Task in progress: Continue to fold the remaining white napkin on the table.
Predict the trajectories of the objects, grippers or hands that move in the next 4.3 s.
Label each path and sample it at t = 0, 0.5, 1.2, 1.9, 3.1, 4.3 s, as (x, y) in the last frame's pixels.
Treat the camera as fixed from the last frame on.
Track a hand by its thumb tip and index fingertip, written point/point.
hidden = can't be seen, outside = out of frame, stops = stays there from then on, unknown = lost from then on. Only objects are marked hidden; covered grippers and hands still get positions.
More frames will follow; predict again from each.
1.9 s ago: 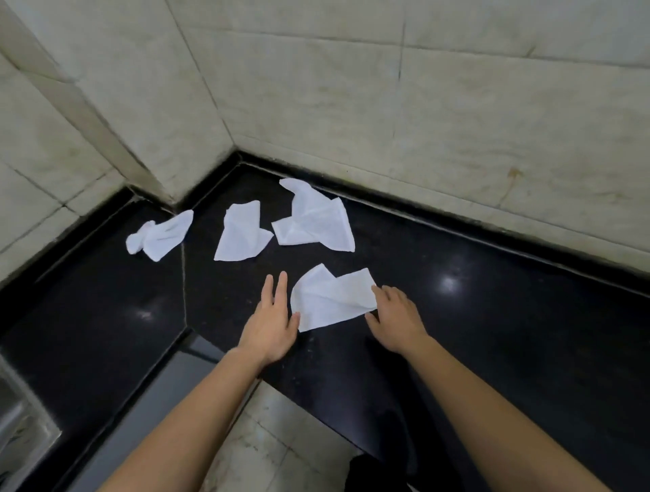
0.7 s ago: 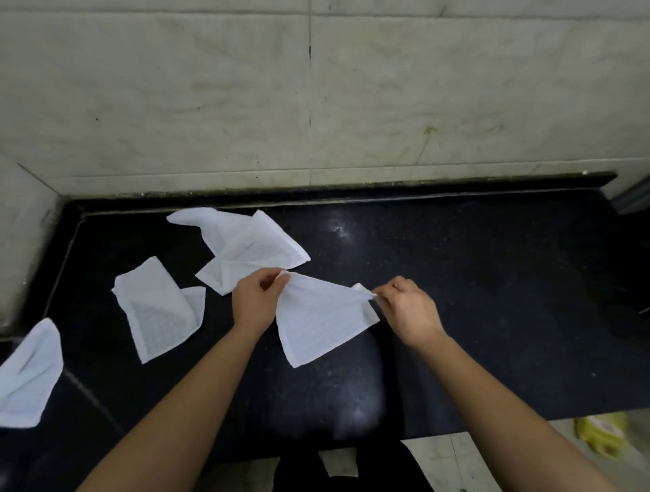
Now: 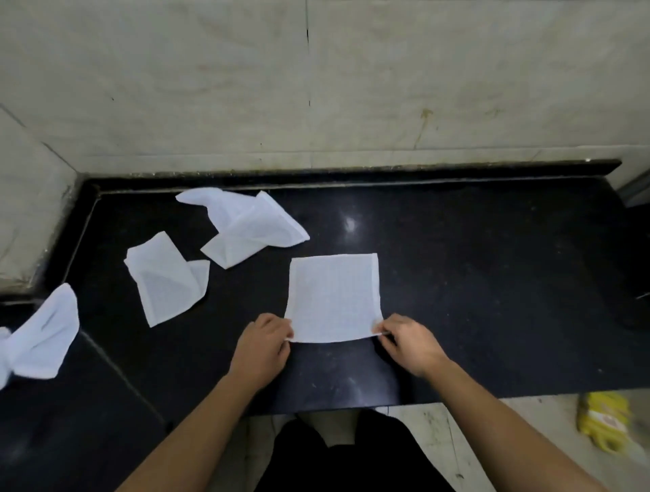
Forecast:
white cloth napkin: (333, 298) (335, 324) (334, 306) (334, 306) (339, 303) (311, 307)
left hand: (283, 346)/(288, 341) (285, 355)/(287, 346) (285, 290)/(282, 287) (310, 302)/(307, 278) (342, 324)/(330, 284) (265, 290)/(273, 297)
right hand: (382, 335)/(378, 333) (386, 351)/(382, 341) (377, 282)/(376, 282) (354, 294)/(356, 273) (375, 302)/(377, 307) (329, 295)/(330, 294)

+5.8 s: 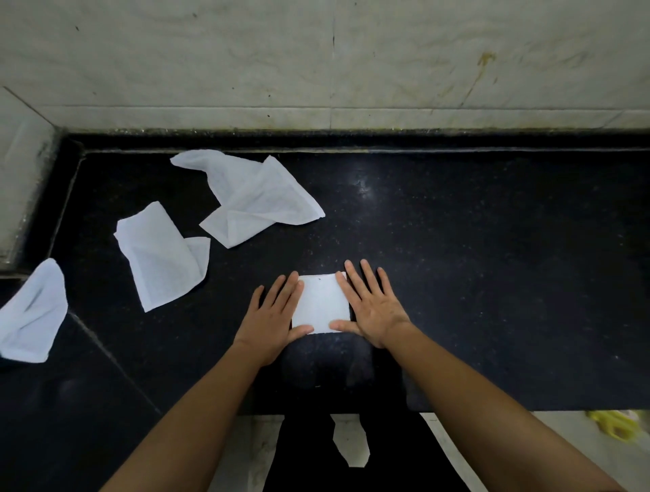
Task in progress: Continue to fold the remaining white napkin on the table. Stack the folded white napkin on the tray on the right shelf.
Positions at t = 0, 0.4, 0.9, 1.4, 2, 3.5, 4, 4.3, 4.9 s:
white cloth napkin: (321, 302) (320, 302) (317, 302) (313, 292) (433, 336) outside outside outside outside
left hand: (309, 323)/(296, 279) (293, 297)/(269, 280) (269, 306)/(269, 305) (291, 301)/(313, 290) (414, 320)/(425, 316) outside outside outside outside
right hand: (331, 320)/(343, 269) (348, 289)/(364, 272) (336, 297)/(332, 295) (327, 288)/(312, 277) (465, 333)/(452, 318) outside outside outside outside

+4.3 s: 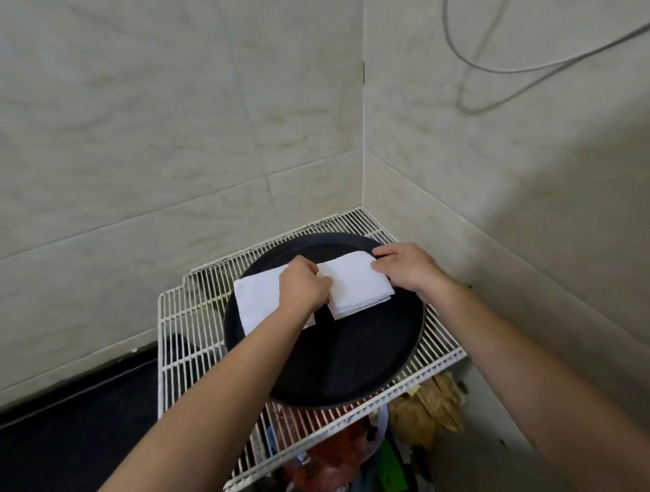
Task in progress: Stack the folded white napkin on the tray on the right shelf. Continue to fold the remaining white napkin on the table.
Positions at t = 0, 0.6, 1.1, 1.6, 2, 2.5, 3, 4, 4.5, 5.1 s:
white cloth napkin: (354, 280) (354, 283) (336, 291) hidden hidden hidden hidden hidden hidden hidden
left hand: (326, 279)/(318, 271) (318, 278)/(315, 276) (119, 329)/(89, 300) unknown
right hand: (374, 266)/(372, 253) (373, 255)/(372, 249) (197, 272)/(206, 234) outside unknown

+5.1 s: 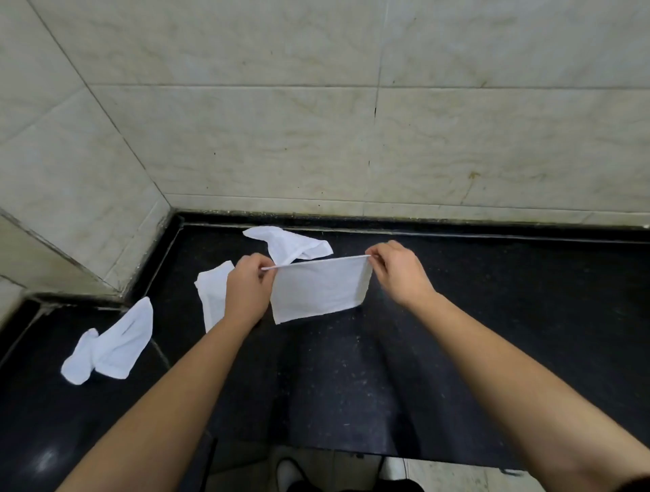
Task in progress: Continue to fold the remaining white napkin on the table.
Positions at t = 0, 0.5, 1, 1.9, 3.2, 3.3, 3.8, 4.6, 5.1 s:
white cloth napkin: (319, 288) (314, 324) (316, 369) (312, 348) (309, 347) (310, 346) (315, 345) (318, 346) (325, 350)
left hand: (271, 269)/(272, 271) (273, 372)/(275, 365) (279, 432)/(282, 431) (262, 339)/(259, 337) (288, 354)/(275, 329) (289, 354)/(275, 329) (290, 353)/(276, 330) (291, 355)/(277, 332) (322, 364)/(308, 324)
right hand: (373, 258)/(370, 254) (373, 345)/(366, 340) (377, 398)/(373, 396) (351, 313)/(348, 309) (324, 338)/(331, 311) (330, 336)/(337, 308) (349, 325)/(361, 326) (349, 330)/(355, 329) (357, 336)/(359, 336)

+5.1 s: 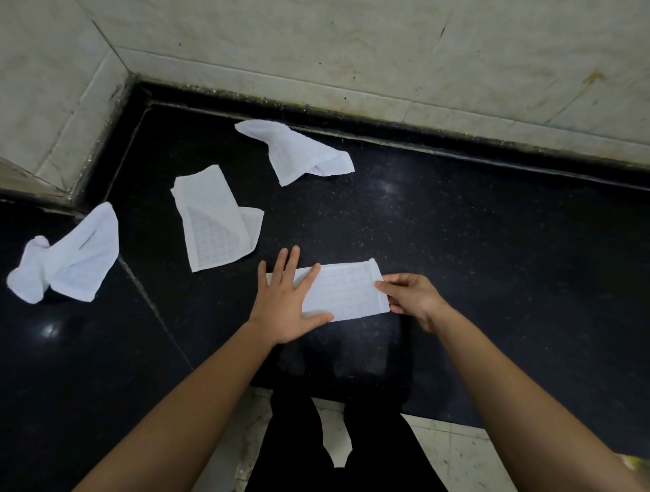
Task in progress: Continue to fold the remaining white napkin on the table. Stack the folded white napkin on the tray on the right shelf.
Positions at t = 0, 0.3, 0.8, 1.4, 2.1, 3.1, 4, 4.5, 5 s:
white cloth napkin: (333, 291) (335, 291) (296, 297) (294, 291) (290, 299) (293, 297) (291, 297) (297, 280) (414, 330)
left hand: (331, 313)/(316, 262) (333, 317)/(319, 260) (242, 279)/(251, 280) (244, 283)/(250, 283) (274, 317)/(263, 282) (279, 323)/(266, 270) (270, 315)/(261, 283) (261, 292)/(260, 278) (380, 310)/(400, 309)
right hand: (376, 283)/(376, 282) (373, 281)/(371, 279) (309, 286)/(313, 274) (264, 304)/(268, 289) (300, 312)/(307, 265) (303, 324)/(310, 261) (313, 292)/(310, 288) (304, 275)/(294, 268) (451, 335)/(432, 322)

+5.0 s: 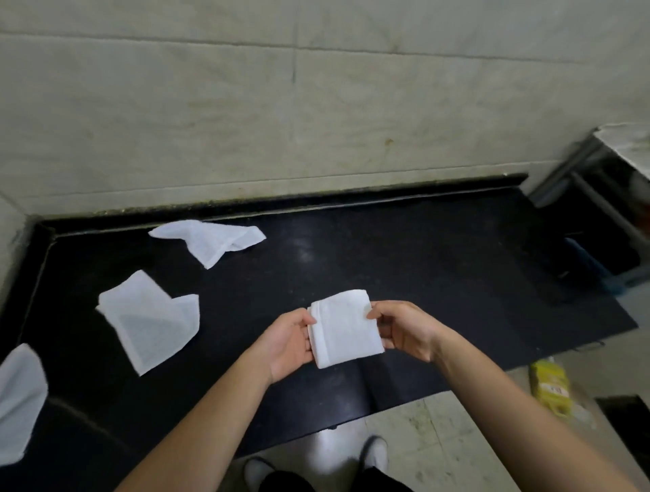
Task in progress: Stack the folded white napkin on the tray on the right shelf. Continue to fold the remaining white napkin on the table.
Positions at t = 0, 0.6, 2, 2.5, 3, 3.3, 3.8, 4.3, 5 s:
white cloth napkin: (345, 329) (622, 376) outside outside outside outside outside outside hidden
left hand: (316, 324)/(331, 319) (578, 360)/(577, 351) outside outside outside outside outside outside outside
right hand: (368, 319)/(354, 318) (625, 366)/(605, 351) outside outside outside outside outside outside outside

